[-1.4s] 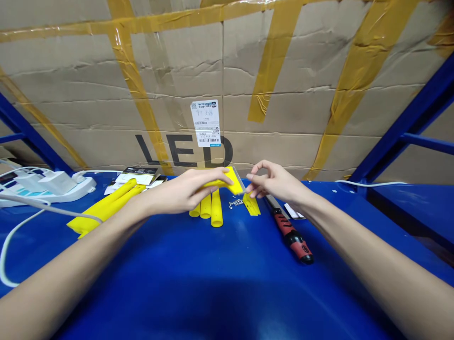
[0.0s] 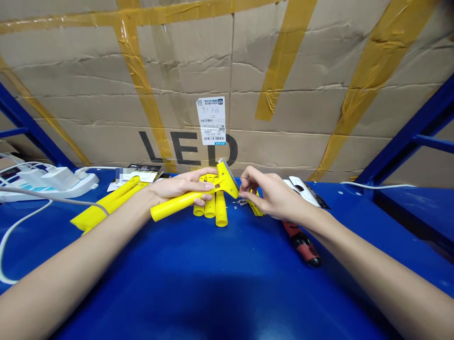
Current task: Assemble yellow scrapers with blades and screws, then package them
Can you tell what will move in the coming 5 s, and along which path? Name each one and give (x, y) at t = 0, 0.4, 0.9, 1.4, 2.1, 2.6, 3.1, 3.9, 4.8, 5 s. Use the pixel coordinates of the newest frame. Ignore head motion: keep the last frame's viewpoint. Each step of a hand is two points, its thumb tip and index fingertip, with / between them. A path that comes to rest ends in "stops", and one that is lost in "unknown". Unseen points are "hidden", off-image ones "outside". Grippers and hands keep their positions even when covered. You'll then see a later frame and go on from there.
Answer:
yellow scraper with metal blade: (193, 197) (194, 201) (193, 198) (188, 190) (188, 190) (189, 190) (192, 195) (204, 206) stops
small silver screw: hidden hidden hidden hidden (230, 216) (235, 219) (236, 206) (246, 200) (250, 201) (250, 201)
left hand: (216, 189)/(226, 177) (219, 191)/(226, 182) (214, 188)/(224, 177) (208, 179)/(214, 168) (208, 179)/(214, 168) (208, 179)/(217, 168) (215, 183)/(222, 173) (230, 196)/(234, 184) (234, 200)/(236, 185) (233, 200)/(236, 186)
right hand: (243, 194)/(245, 191) (240, 192)/(241, 196) (240, 181)/(248, 182) (235, 210)/(227, 210) (235, 217)/(233, 214) (243, 220)/(243, 226) (256, 211)/(241, 211) (241, 183)/(237, 185) (243, 182)/(242, 184) (244, 184)/(242, 186)

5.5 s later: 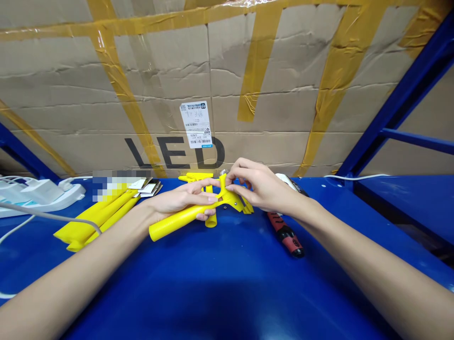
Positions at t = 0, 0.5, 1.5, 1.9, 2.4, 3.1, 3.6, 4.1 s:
yellow scraper with metal blade: (194, 212) (191, 214) (192, 210) (190, 213) (190, 216) (198, 229) (196, 223) (197, 230)
red and black screwdriver: (280, 228) (280, 228) (282, 196) (295, 203) (291, 205) (287, 196) (280, 196) (287, 198)
small silver screw: (236, 201) (235, 204) (230, 192) (229, 196) (228, 198) hidden hidden hidden
left hand: (219, 202)/(222, 190) (218, 201)/(224, 189) (217, 194)/(219, 184) (214, 196)/(214, 185) (217, 199)/(215, 187) (227, 201)/(215, 189) (222, 195)/(210, 184) (225, 199)/(213, 186)
right hand: (231, 185)/(229, 186) (226, 188)/(227, 179) (279, 201)/(274, 194) (291, 205)/(281, 197) (288, 209)/(280, 198) (302, 184)/(298, 186) (295, 192)/(294, 188) (302, 183)/(300, 191)

